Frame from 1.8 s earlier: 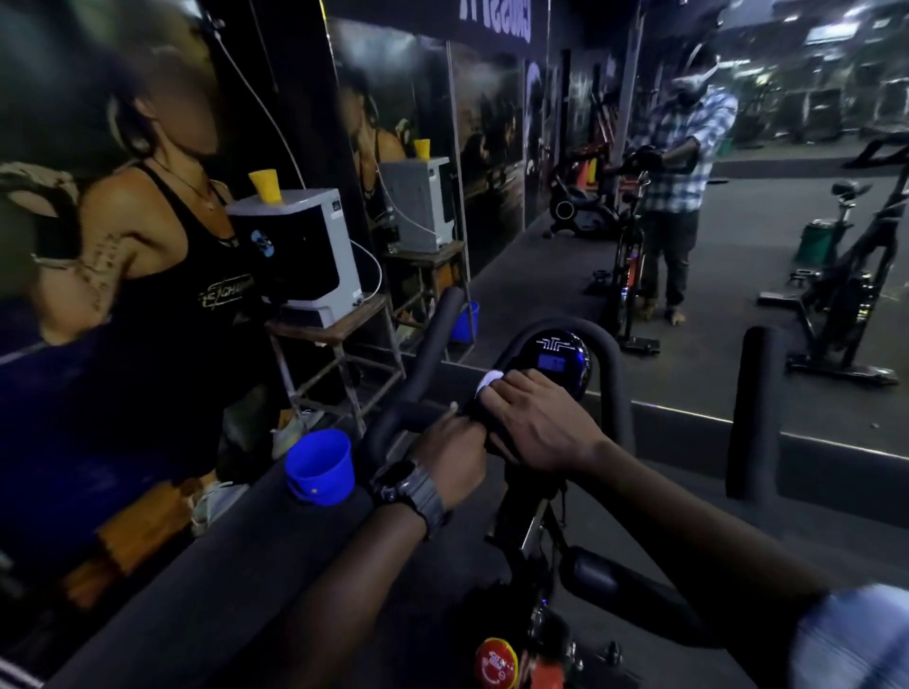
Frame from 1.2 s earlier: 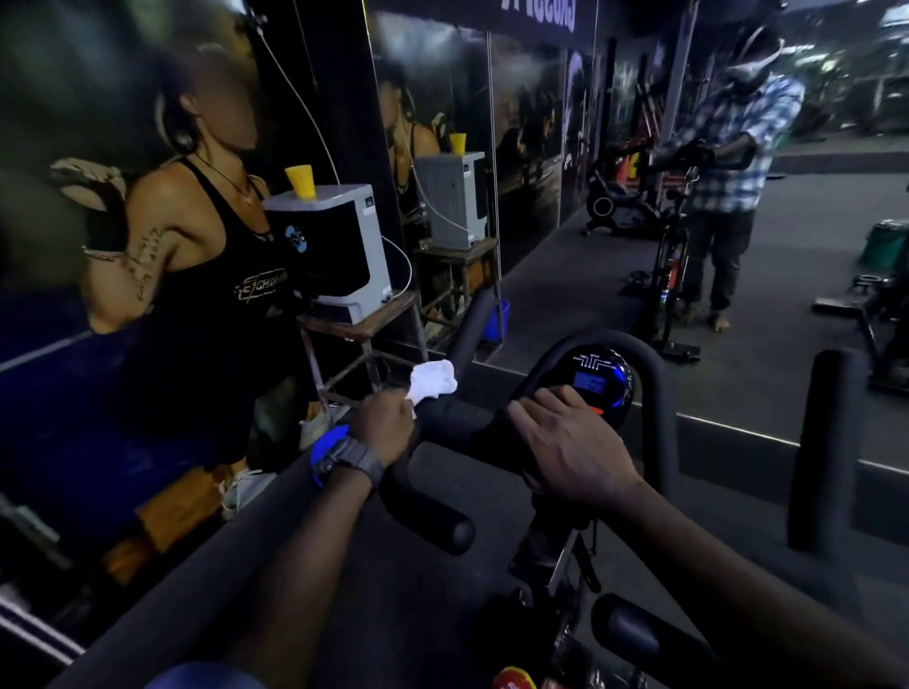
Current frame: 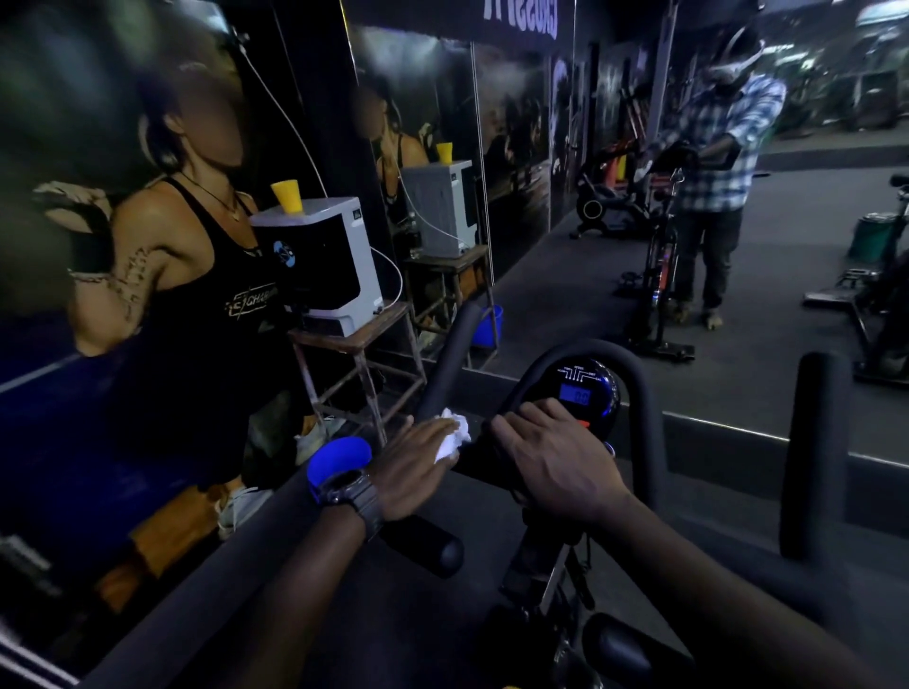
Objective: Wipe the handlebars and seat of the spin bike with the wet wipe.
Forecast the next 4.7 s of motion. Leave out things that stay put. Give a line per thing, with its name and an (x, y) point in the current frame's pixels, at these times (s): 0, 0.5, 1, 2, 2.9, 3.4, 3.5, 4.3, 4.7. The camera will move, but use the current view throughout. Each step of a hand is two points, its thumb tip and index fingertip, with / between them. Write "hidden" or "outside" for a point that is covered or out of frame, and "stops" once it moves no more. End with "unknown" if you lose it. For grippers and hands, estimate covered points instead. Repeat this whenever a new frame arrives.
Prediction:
white wet wipe: (453, 433) (446, 431) (381, 413) (367, 475) (408, 520) (496, 564) (495, 567) (423, 421) (448, 405)
left hand: (452, 457)/(459, 428) (411, 468)/(433, 421) (386, 446)/(393, 434) (393, 496)/(395, 494) (418, 507)/(380, 488) (498, 558)/(488, 564) (508, 558)/(496, 565) (426, 404)/(434, 415) (453, 387)/(438, 346)
right hand: (505, 479)/(506, 443) (500, 479)/(496, 453) (461, 433)/(466, 432) (456, 441)/(462, 436) (444, 466)/(446, 442) (451, 460)/(446, 436) (453, 461)/(445, 434) (463, 470)/(452, 440) (441, 444)/(469, 438)

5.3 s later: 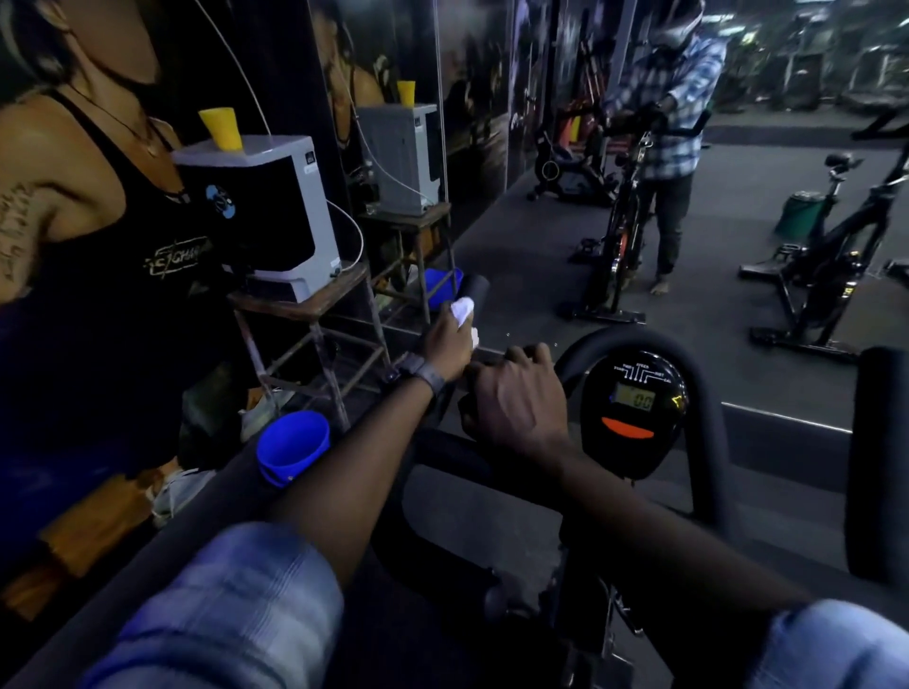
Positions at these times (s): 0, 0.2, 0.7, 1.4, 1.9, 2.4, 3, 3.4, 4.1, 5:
white wet wipe: (464, 317) (471, 306) (485, 288) (457, 377) (412, 419) (398, 481) (482, 551) outside hidden hidden
left hand: (470, 318)/(461, 334) (476, 310)/(467, 315) (495, 292)/(486, 297) (455, 400)/(483, 347) (424, 430)/(433, 413) (407, 507)/(394, 459) (491, 587)/(463, 540) outside unknown
right hand: (473, 410)/(489, 398) (465, 406)/(479, 392) (471, 404)/(484, 397) (461, 400)/(480, 390) (458, 396)/(480, 393) (454, 400)/(474, 392) (470, 512)/(470, 472) outside unknown

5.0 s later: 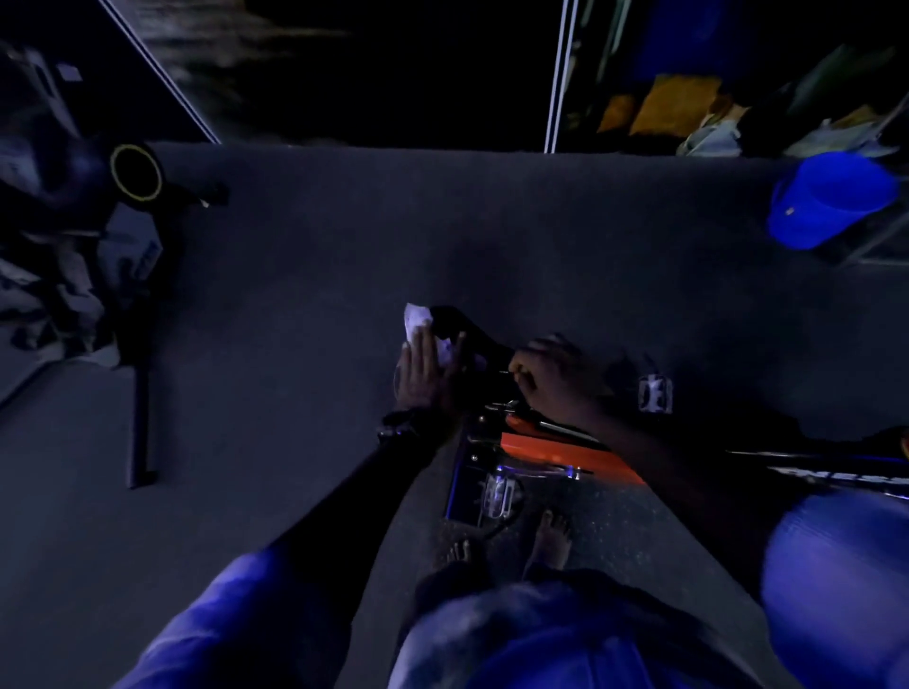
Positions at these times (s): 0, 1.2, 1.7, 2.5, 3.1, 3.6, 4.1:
white wet wipe: (423, 330) (477, 344) (543, 382) (443, 356) (404, 350) (415, 345) (494, 331)
left hand: (461, 378)/(453, 342) (484, 348)/(478, 341) (548, 392)/(555, 361) (466, 404)/(455, 366) (455, 368)/(420, 344) (459, 391)/(435, 363) (522, 372)/(513, 349)
right hand: (524, 379)/(522, 380) (581, 381)/(575, 363) (612, 391)/(601, 370) (590, 380)/(579, 369) (478, 381)/(465, 355) (476, 385)/(464, 341) (544, 400)/(554, 364)

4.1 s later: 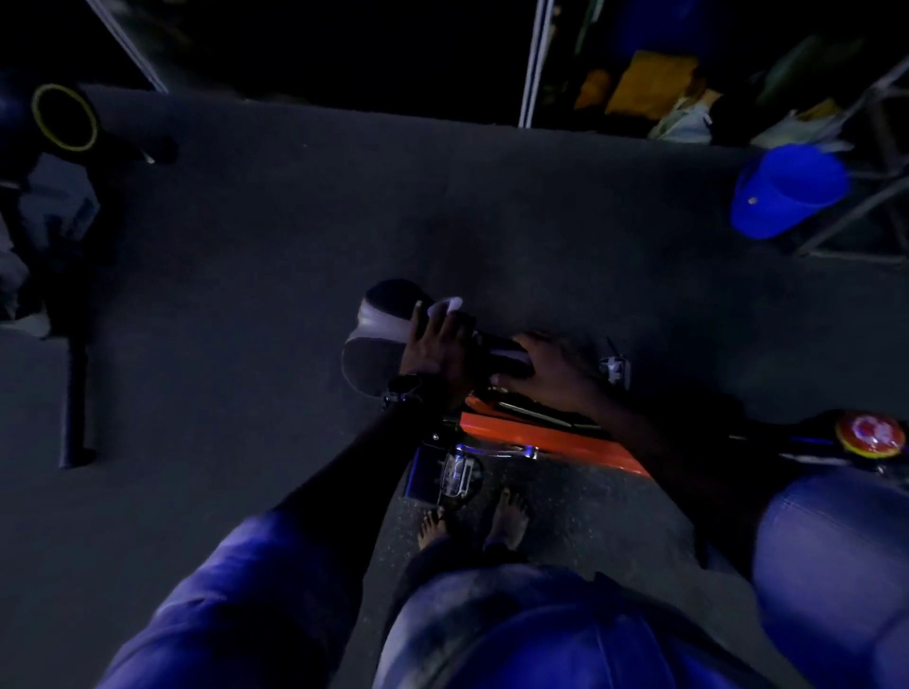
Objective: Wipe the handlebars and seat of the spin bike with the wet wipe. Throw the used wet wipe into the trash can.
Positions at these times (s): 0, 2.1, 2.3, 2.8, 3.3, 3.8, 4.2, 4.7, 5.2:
white wet wipe: (447, 307) (325, 312) (8, 197) hidden hidden hidden hidden hidden hidden
left hand: (475, 350)/(467, 327) (311, 309)/(309, 283) outside unknown
right hand: (495, 379)/(508, 343) (314, 251)/(294, 226) (71, 200)/(20, 172) unknown

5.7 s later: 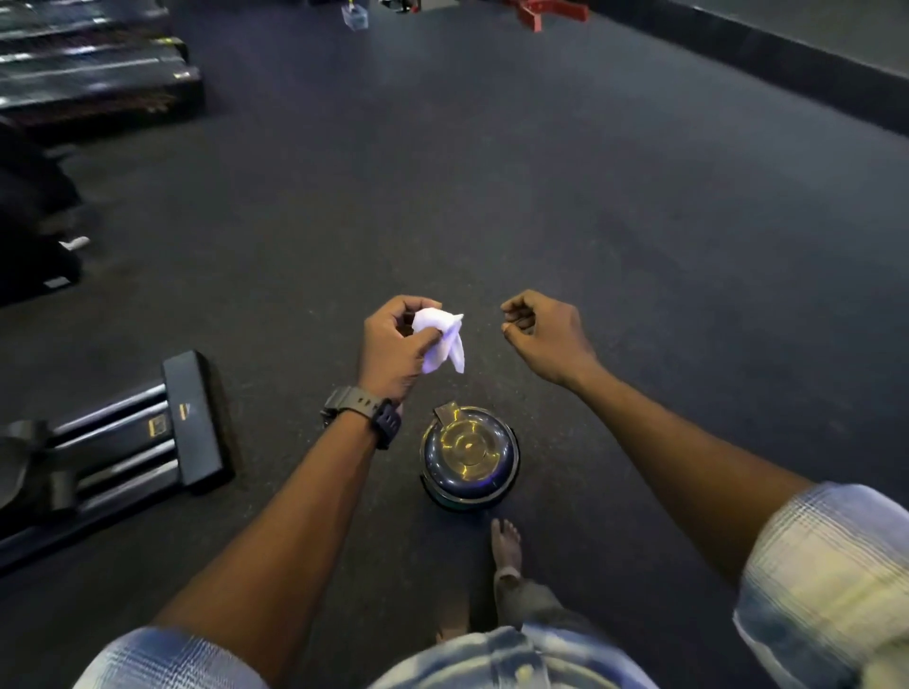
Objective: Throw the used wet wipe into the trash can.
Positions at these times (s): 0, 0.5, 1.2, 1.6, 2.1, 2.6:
white wet wipe: (440, 337) (443, 322) (451, 326) (466, 357) (471, 413) (472, 427)
left hand: (445, 328)/(438, 313) (448, 311)/(441, 298) (453, 319)/(451, 303) (464, 354)/(464, 335) (469, 415)/(465, 399) (457, 416)/(444, 402)
right hand: (506, 326)/(506, 313) (502, 301)/(500, 288) (505, 291)/(505, 277) (508, 305)/(506, 294) (519, 383)/(518, 375) (544, 407)/(542, 399)

